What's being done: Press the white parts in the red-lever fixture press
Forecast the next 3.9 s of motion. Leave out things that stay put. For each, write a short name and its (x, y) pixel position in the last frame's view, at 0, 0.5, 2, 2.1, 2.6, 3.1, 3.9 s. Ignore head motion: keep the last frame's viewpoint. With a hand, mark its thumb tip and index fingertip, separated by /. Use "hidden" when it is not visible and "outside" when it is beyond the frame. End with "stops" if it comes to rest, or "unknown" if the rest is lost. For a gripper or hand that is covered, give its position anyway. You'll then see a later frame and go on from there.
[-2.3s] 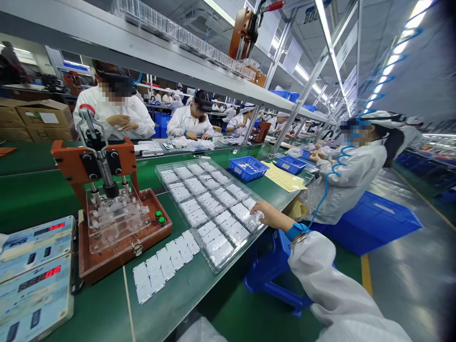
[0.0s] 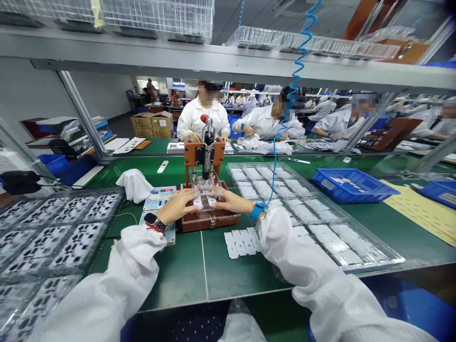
red-handled press lever: (204, 118) (204, 118) (204, 118) (204, 118) (204, 118) (207, 109) (213, 159)
left hand: (201, 208)/(202, 195) (202, 206)/(203, 196) (201, 204)/(205, 195) (201, 205)/(204, 195) (200, 206)/(202, 196) (187, 195)/(191, 189) (169, 234)/(171, 205)
right hand: (211, 206)/(204, 196) (211, 206)/(204, 194) (207, 207)/(203, 195) (208, 204)/(204, 194) (237, 160)/(236, 150) (196, 97)/(200, 100) (230, 171)/(221, 151)

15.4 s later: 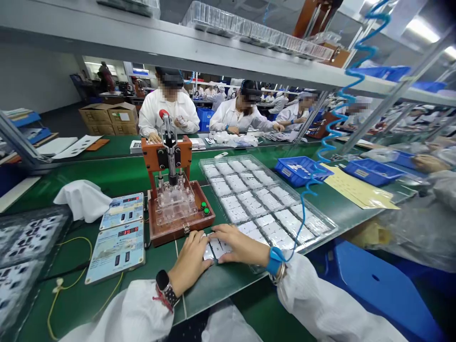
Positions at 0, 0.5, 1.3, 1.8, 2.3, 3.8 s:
flat white part: (207, 251) (165, 218) (169, 210) stops
flat white part: (217, 248) (211, 246) (184, 206) stops
left hand: (209, 262)/(212, 244) (170, 221)/(171, 208) (169, 214)/(166, 195) (172, 215)/(176, 195) (180, 209)/(180, 194) (173, 213)/(177, 205)
right hand: (219, 264)/(208, 236) (215, 267)/(204, 240) (184, 214)/(179, 200) (183, 213)/(178, 201) (183, 205)/(179, 202) (182, 206)/(179, 203)

